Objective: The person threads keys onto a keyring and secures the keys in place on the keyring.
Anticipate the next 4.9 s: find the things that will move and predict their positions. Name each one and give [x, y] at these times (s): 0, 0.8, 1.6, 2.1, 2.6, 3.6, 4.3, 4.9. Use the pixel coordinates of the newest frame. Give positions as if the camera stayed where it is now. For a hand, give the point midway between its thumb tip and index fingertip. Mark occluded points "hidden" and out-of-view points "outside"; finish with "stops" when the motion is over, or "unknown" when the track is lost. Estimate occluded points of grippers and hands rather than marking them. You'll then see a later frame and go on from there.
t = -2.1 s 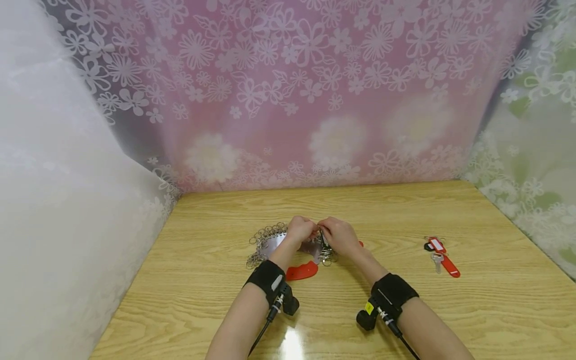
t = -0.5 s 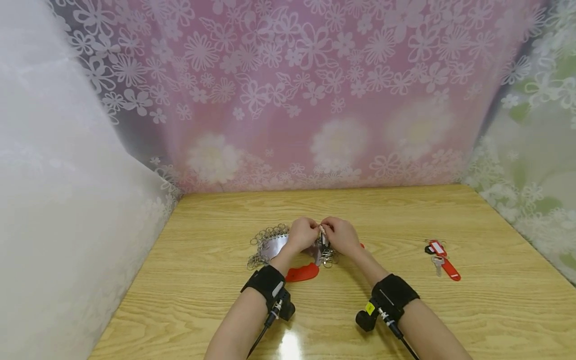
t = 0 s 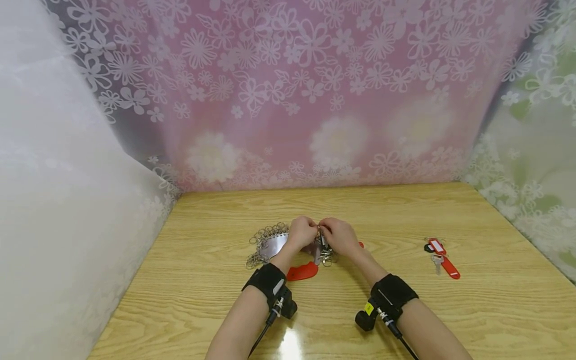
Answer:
key with black tag: [323, 239] [323, 240] [336, 232] [338, 233] [344, 236] stops
left hand: [320, 231] [319, 231] [325, 229] [330, 231] [305, 217] [302, 227] [295, 228] [289, 228]
right hand: [323, 226] [322, 228] [332, 219] [337, 226] [351, 225] [435, 239] [443, 237] [446, 239]

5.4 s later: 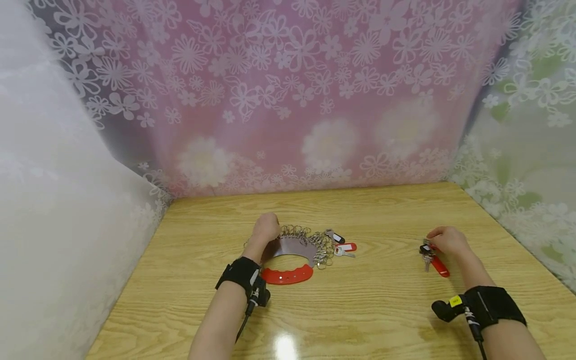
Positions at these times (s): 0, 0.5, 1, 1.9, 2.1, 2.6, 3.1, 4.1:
key with black tag: [425, 250] [426, 253] [413, 242] [387, 222] [371, 217] [334, 223] [315, 231] [314, 231]
left hand: [280, 229] [282, 230] [278, 230] [281, 232] [277, 231] [283, 226] [291, 234] [289, 223]
right hand: [433, 239] [430, 238] [419, 230] [390, 213] [375, 206] [335, 212] [311, 222] [310, 221]

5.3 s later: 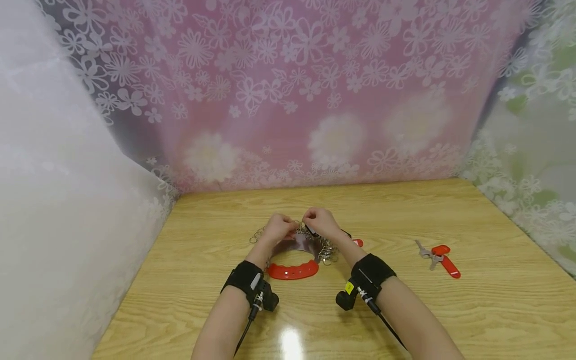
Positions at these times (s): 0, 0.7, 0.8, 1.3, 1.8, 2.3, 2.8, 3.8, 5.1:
key with black tag: [311, 230] [306, 232] [306, 232] [305, 231] [302, 231] [301, 230] [298, 227] [300, 227] [295, 229]
right hand: [306, 220] [303, 221] [303, 221] [301, 220] [299, 220] [301, 219] [297, 217] [299, 216] [294, 219]

